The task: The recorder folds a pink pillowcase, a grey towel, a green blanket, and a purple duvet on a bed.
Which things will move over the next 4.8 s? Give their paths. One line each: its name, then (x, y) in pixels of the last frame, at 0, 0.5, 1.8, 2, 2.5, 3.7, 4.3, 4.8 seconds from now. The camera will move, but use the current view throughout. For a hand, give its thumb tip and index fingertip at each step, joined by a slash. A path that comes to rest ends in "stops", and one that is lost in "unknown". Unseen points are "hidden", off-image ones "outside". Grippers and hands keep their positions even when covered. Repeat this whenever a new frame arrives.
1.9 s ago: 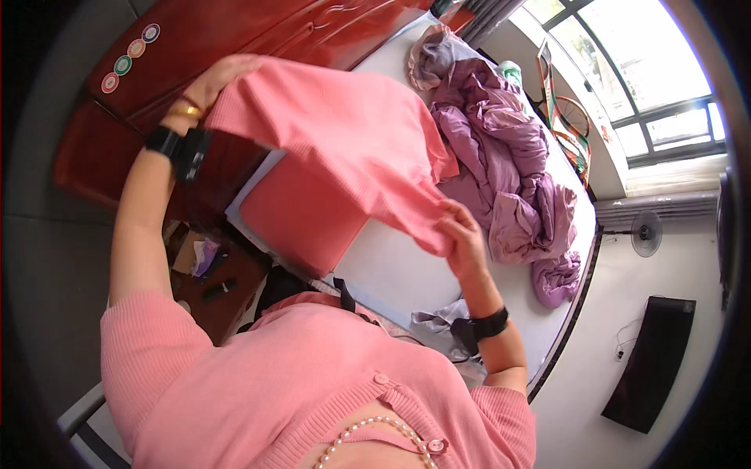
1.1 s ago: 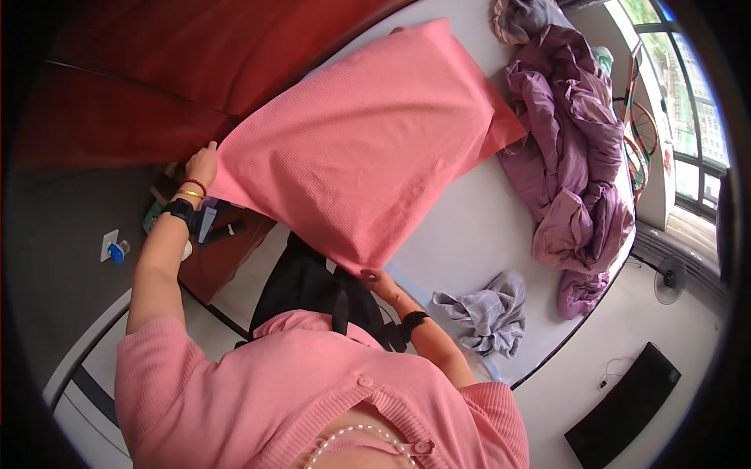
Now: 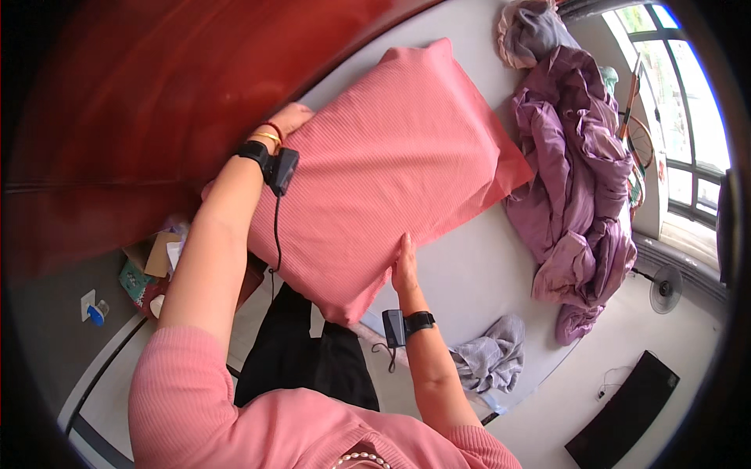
pink pillowcase: (375, 178) (393, 170) (465, 215) (489, 308) (496, 315) (482, 316) (484, 314) (492, 329)
left hand: (317, 113)/(315, 118) (351, 84)/(344, 68) (413, 333)/(417, 327) (433, 304)/(453, 282) (399, 244)/(389, 202) (385, 251)/(396, 211) (384, 254)/(406, 217) (401, 316)/(420, 293)
right hand: (408, 236)/(402, 231) (420, 223)/(427, 222) (450, 249)/(444, 243) (519, 359)/(519, 355) (433, 245)/(447, 238) (442, 327)/(463, 323) (442, 318)/(445, 317) (507, 330)/(508, 328)

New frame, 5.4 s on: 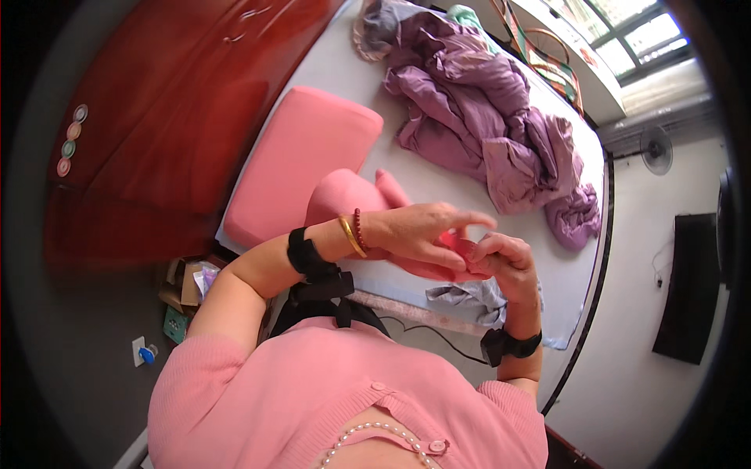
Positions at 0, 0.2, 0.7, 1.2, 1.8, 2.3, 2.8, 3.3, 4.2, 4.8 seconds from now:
pink pillowcase: (375, 205) (435, 269) (404, 270) (383, 200) (277, 190) (273, 183) (291, 178) (294, 168) (299, 160) (306, 160)
grey striped towel: (472, 299) (472, 299) (472, 299) (472, 299) (472, 299) (472, 299) (472, 299) (472, 299) (472, 299) (500, 278)
left hand: (457, 266)/(484, 228) (410, 265)/(420, 253) (310, 287)/(316, 286) (277, 259)/(291, 250) (215, 234)/(214, 236) (263, 227)/(246, 210) (254, 227)/(228, 226) (230, 213)/(234, 221) (291, 264)/(305, 253) (283, 267)/(299, 247)
right hand: (485, 260)/(483, 257) (550, 245)/(548, 243) (544, 232)/(541, 228) (485, 49)/(482, 52) (287, 61)/(288, 55) (313, 158)/(307, 139) (371, 154)/(376, 155) (355, 131)/(353, 143) (321, 161)/(327, 142) (448, 283)/(465, 285)

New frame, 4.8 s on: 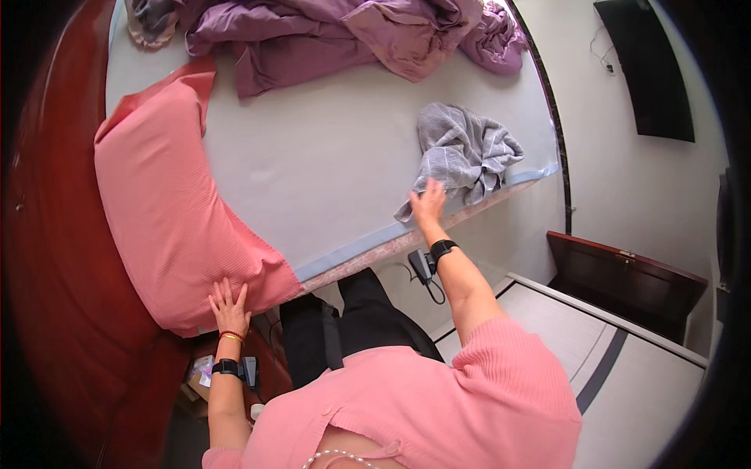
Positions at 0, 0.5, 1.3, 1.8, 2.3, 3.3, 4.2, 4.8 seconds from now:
pink pillowcase: (170, 211) (176, 235) stops
grey striped towel: (462, 152) (469, 150) (425, 258) (505, 260) (503, 253) (287, 218) (306, 250) (343, 222)
left hand: (250, 313)/(245, 284) (371, 256)/(372, 225) (349, 349)/(354, 328) (97, 362)/(56, 308) (113, 313)/(108, 296) (186, 203)/(180, 214) (278, 206)/(273, 201) (323, 237)/(320, 230)
right hand: (410, 193)/(430, 183) (421, 182)/(420, 179) (464, 157)/(448, 150) (641, 136)/(643, 123) (633, 168)/(631, 154) (456, 171)/(445, 163) (338, 217)/(328, 204) (351, 259)/(335, 250)

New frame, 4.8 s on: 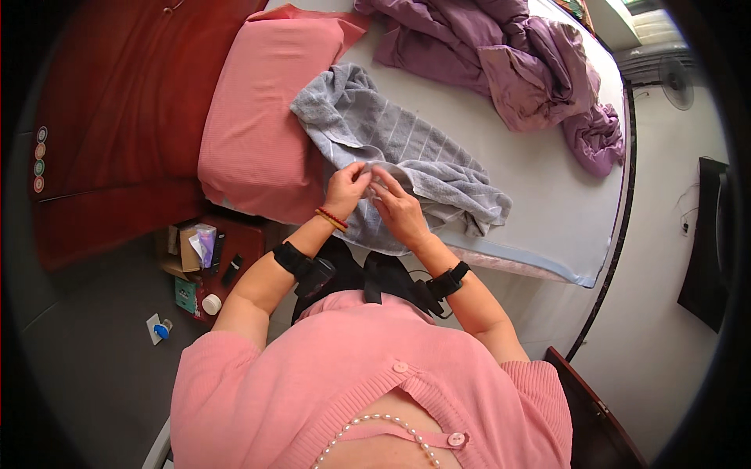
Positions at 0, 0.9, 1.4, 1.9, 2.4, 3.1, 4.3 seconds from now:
grey striped towel: (393, 152) (337, 211) (305, 230) (287, 271) (274, 296) (245, 315) (426, 79)
left hand: (371, 175)/(371, 171) (295, 331)/(308, 326) (233, 341)/(230, 336) (249, 387)/(261, 392) (226, 401)/(233, 405) (246, 463)/(256, 462) unknown
right hand: (380, 201)/(374, 184) (353, 172)/(334, 172) (386, 216)/(377, 214) (317, 228)/(272, 237) (350, 287)/(322, 308) (350, 318)/(346, 312) (659, 99)/(659, 93)

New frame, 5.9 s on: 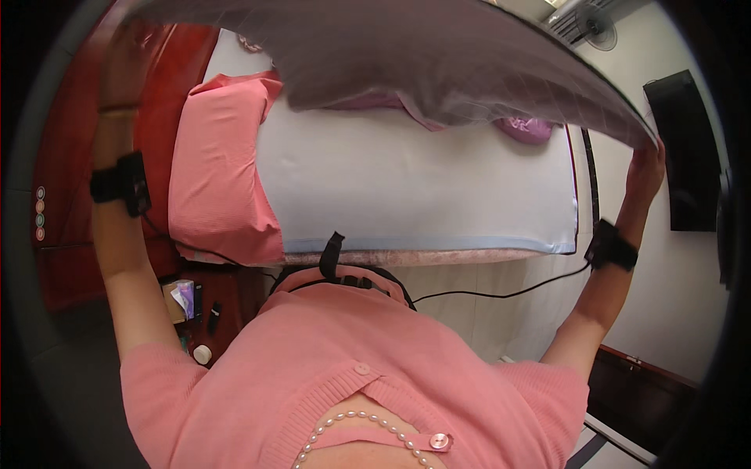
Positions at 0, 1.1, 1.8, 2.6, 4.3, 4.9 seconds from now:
grey striped towel: (411, 64) (373, 211) (381, 180) (365, 182) (317, 176) (210, 142)
left hand: (135, 36)/(146, 19) (240, 271)/(245, 271) (265, 141)/(268, 140) (287, 197)/(283, 192) (293, 186)/(296, 186) (161, 172)/(158, 169)
right hand: (643, 145)/(650, 137) (497, 294)/(498, 292) (505, 176)/(507, 176) (435, 197)/(441, 187) (333, 193)/(341, 186) (226, 164)/(231, 144)

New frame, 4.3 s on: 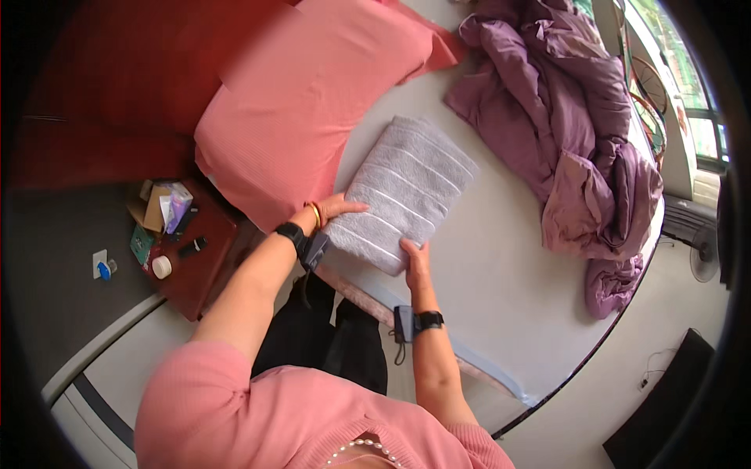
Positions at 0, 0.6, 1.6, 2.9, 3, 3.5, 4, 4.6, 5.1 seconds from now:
grey striped towel: (399, 193) (302, 69) (293, 83) stops
purple duvet: (563, 141) (563, 141) (563, 141) (583, 218) (585, 219) (553, 274) (575, 269) (559, 206) (561, 270)
left hand: (368, 202)/(369, 193) (199, 73)/(203, 60) (401, 243)/(399, 217) (426, 221)/(423, 186) (427, 216)/(420, 185) (535, 230)/(505, 202) (529, 229)/(491, 202) (465, 284)/(445, 254) (499, 191)/(469, 185)
right hand: (404, 239)/(416, 229) (302, 146)/(329, 109) (514, 295)/(511, 289) (531, 378)/(529, 375) (525, 395)/(523, 392) outside (643, 347)/(653, 342) (524, 223)/(535, 215) (588, 410)/(587, 406)

